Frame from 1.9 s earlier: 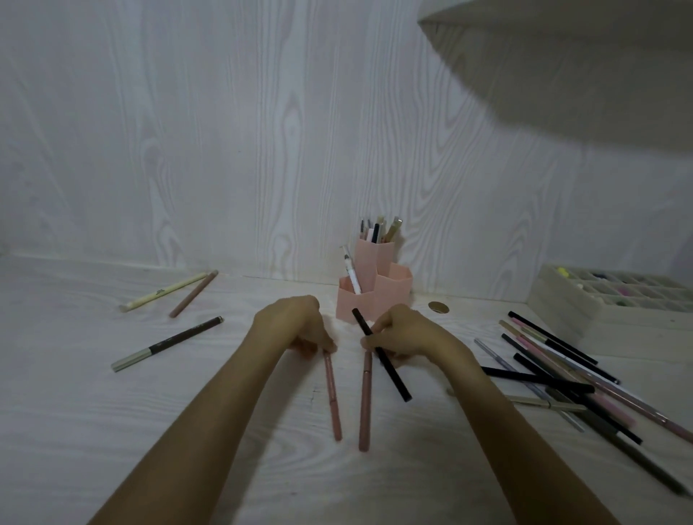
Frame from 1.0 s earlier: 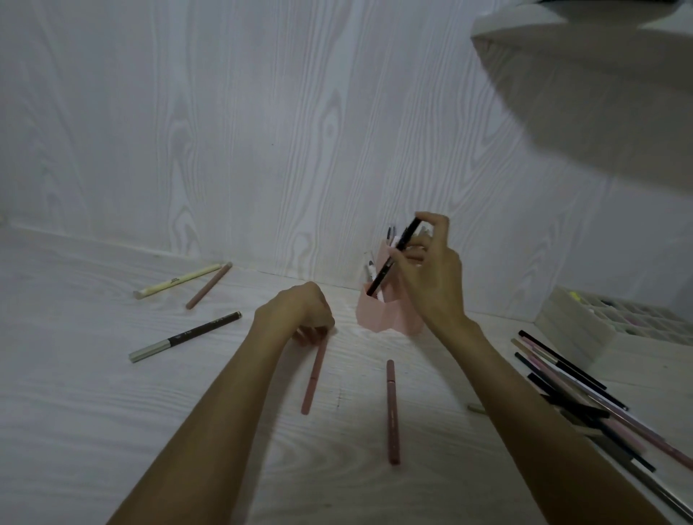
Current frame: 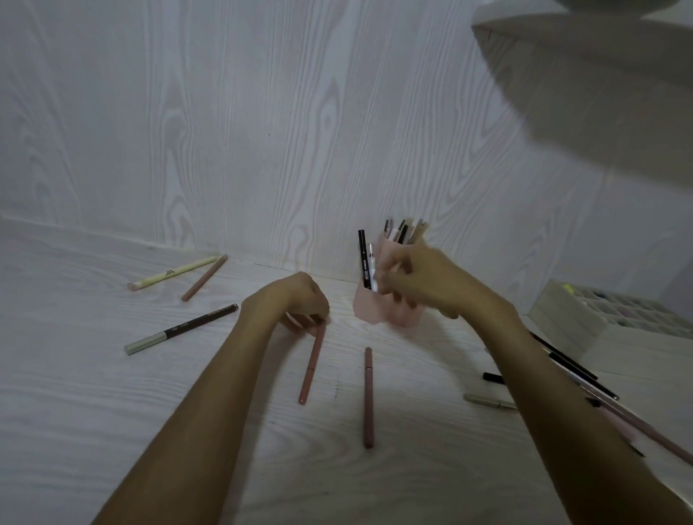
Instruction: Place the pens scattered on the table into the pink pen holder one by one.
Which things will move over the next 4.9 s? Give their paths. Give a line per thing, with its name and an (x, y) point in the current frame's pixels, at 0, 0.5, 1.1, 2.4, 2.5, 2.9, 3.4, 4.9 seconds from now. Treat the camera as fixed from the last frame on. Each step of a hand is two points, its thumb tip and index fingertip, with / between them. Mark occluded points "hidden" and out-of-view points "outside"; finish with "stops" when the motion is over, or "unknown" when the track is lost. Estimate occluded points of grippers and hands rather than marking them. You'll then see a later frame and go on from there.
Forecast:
slim rose pink pen: (312, 363) (354, 265) (382, 209) (394, 229) stops
thick dusty pink pen: (368, 397) (401, 387) (411, 391) (464, 227) (416, 254) (381, 269) (378, 265) (374, 260)
dark brown pen with grey cap: (182, 329) (182, 329) (182, 329) (182, 329) (182, 329) (182, 324) (196, 323) (393, 263)
cream yellow pen: (173, 273) (173, 273) (173, 273) (173, 273) (173, 273) (173, 273) (173, 273) (187, 268)
left hand: (325, 316)/(328, 315) (343, 222)/(336, 206) (376, 183)/(363, 167) (250, 333)/(252, 312) (246, 323)/(250, 315) (231, 316)/(240, 298) (217, 321)/(217, 310) (181, 279)/(192, 263)
right hand: (375, 275)/(372, 278) (389, 356)/(383, 345) (402, 356)/(396, 350) (482, 218)/(508, 202) (433, 234)/(447, 220) (383, 252)/(377, 236) (386, 252)/(382, 221) (385, 245)/(386, 225)

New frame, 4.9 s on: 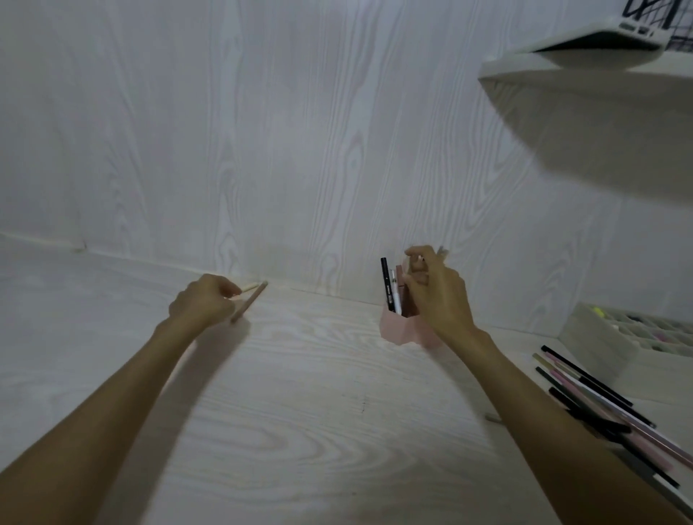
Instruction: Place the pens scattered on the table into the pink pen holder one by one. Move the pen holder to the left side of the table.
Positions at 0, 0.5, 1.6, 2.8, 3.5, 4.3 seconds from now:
dark brown pen with grey cap: (413, 288) (394, 291) (393, 291) (393, 291) hidden hidden
cream yellow pen: (234, 293) (225, 296) (246, 309) (301, 320) (305, 312) (408, 281)
tan pink pen: (249, 302) (249, 302) (309, 333) (422, 275) (396, 284) hidden
left hand: (230, 303)/(239, 289) (210, 301)/(221, 284) (235, 313)/(250, 306) (308, 311)/(297, 307) (307, 300)/(302, 317) (409, 295)/(402, 295)
right hand: (406, 272)/(406, 254) (403, 276)/(385, 264) (300, 333)/(308, 305) (422, 270)/(434, 233) (407, 309)/(399, 258) (505, 332)/(478, 322)

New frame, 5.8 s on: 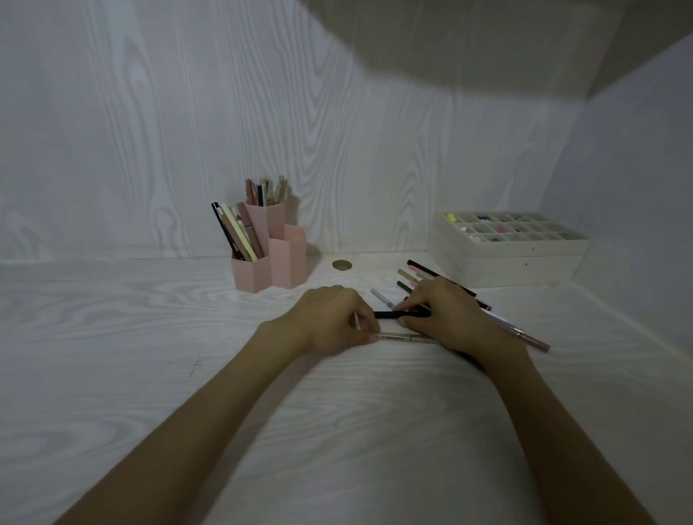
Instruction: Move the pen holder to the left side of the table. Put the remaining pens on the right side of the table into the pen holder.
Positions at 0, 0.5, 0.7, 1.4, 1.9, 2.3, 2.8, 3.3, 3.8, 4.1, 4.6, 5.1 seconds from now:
beige capped pen: (395, 337) (236, 202) (208, 202) (226, 134) (243, 168) (246, 175) hidden hidden hidden hidden hidden hidden
black marker pen: (412, 314) (373, 315) (348, 303) (340, 298) (342, 298) (344, 298) (345, 283) (297, 211) (267, 123) (280, 218) (273, 208) (300, 219)
translucent lavender pen: (388, 302) (382, 309) (380, 312) (372, 322) (362, 320) (354, 315) (353, 310) (280, 268) (280, 268) (280, 268) (279, 283) (283, 303)
black fineliner pen: (464, 335) (464, 335) (464, 335) (413, 328) (402, 335) (393, 348) (381, 346) stops
olive grey pen: hidden hidden hidden (415, 351) (411, 376) (411, 391) stops
left hand: (377, 335)/(378, 331) (245, 233)/(242, 231) (230, 220)/(225, 220) (244, 153)/(235, 156) (260, 177)/(241, 166) (241, 150)/(246, 140) (244, 177)/(238, 163) (301, 178)/(296, 168) (258, 101)/(255, 91) (281, 202)/(275, 196) (289, 218)/(271, 231) (293, 306)/(286, 302)
right hand: (396, 317)/(388, 305) (361, 316)/(352, 311) (337, 308)/(332, 303) (329, 306)/(324, 295) (328, 306)/(324, 295) (329, 305)/(325, 296) (331, 282)/(327, 274) (297, 201)/(293, 200) (312, 205)/(306, 191) (330, 266)/(317, 257) (311, 289)/(304, 284) (307, 315)/(302, 310)

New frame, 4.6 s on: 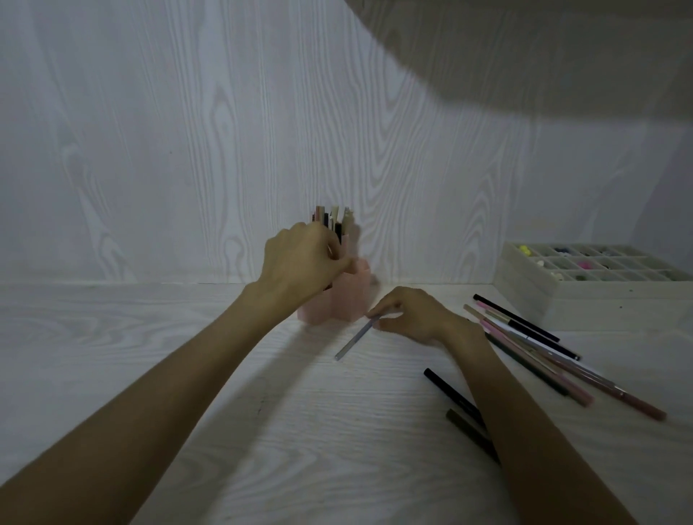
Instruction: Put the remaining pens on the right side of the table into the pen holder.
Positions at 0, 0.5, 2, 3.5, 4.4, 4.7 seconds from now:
black marker pen: (338, 240) (364, 252) stops
translucent lavender pen: (361, 333) (367, 357) (364, 247) (344, 262) hidden hidden
white pen with grey cap: hidden hidden hidden (565, 508) (429, 251) (384, 227)
black fineliner pen: (462, 403) (462, 403) (462, 403) (493, 444) (287, 357) (272, 351)
olive grey pen: (476, 437) (476, 437) (476, 437) (476, 437) (333, 361) (317, 372)
left hand: (356, 253)/(338, 265) (356, 343)/(347, 337) (382, 254)/(373, 223) (486, 445)/(484, 411) (299, 370)/(297, 335) (289, 362)/(287, 336)
right hand: (372, 323)/(364, 318) (370, 353)/(364, 347) (407, 272)/(389, 271) (566, 523)/(557, 494) (416, 257)/(426, 243) (378, 234)/(409, 177)

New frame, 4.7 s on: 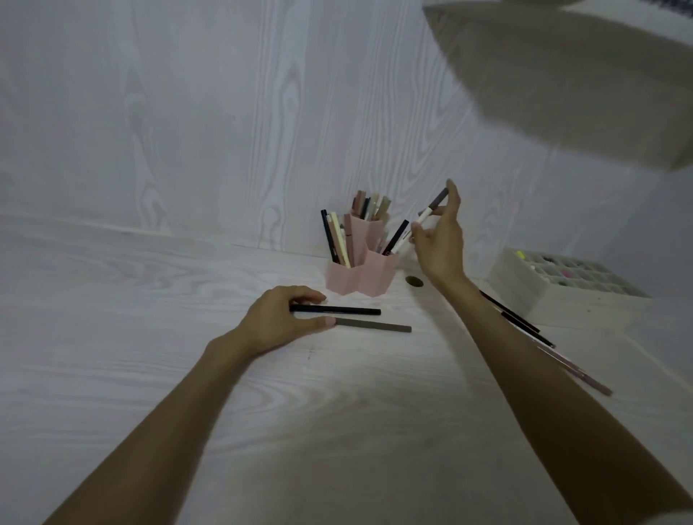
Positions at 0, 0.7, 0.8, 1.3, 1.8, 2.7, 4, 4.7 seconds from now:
white pen with grey cap: (421, 219) (380, 240) stops
black fineliner pen: (335, 310) (337, 313) (335, 313) (325, 293) (379, 179) (383, 235) (387, 241) (387, 241)
olive grey pen: (369, 325) (369, 325) (369, 325) (389, 319) (400, 312) (420, 305) (393, 236) (393, 236)
pink and silver gradient pen: hidden hidden hidden hidden hidden hidden (510, 322) (525, 340)
pale pink pen: hidden hidden hidden hidden hidden hidden (528, 347) (543, 355)
left hand: (334, 322)/(327, 301) (319, 305)/(324, 295) (318, 306)/(324, 297) (319, 289)/(319, 287) (394, 152)/(378, 136) (384, 222)/(392, 209) (427, 319)/(433, 309) (519, 344)/(529, 338)
right hand: (417, 224)/(454, 180) (390, 274)/(384, 268) (372, 319)/(377, 315) (391, 323)/(386, 314) (402, 316)/(403, 299) (434, 292)/(443, 273) (517, 291)/(496, 287) (547, 364)/(557, 371)

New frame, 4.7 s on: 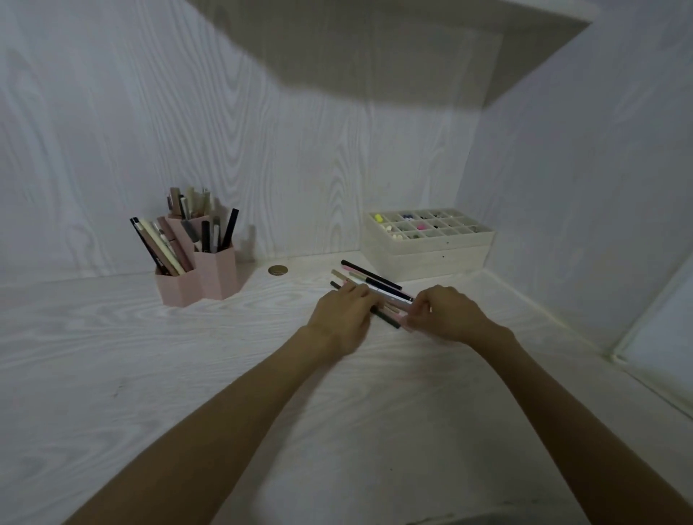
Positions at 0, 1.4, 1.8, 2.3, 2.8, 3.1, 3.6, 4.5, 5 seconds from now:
pink and silver gradient pen: (376, 302) (192, 150) (125, 160) (148, 179) (164, 204) stops
pale pink pen: (390, 312) (196, 163) (242, 177) (223, 187) (204, 212) (214, 227) (204, 236) stops
long dark green pencil: (366, 305) (270, 300) (289, 321) (272, 341) (258, 363) (239, 398) (239, 398) (255, 359) (255, 319)
left hand: (369, 307)/(382, 298) (183, 164)/(205, 171) (132, 161)/(133, 154) (162, 188)/(154, 183) (174, 196)/(184, 185) (148, 166)/(154, 156) (202, 395)/(226, 373) (264, 363)/(269, 356) (263, 317)/(269, 320)
right hand: (400, 318)/(410, 323) (213, 153)/(209, 150) (267, 160)/(276, 140) (247, 163)/(254, 143) (222, 186)/(229, 176) (211, 211)/(210, 208) (257, 240)/(248, 209) (362, 293)/(366, 292) (360, 282)/(360, 281)

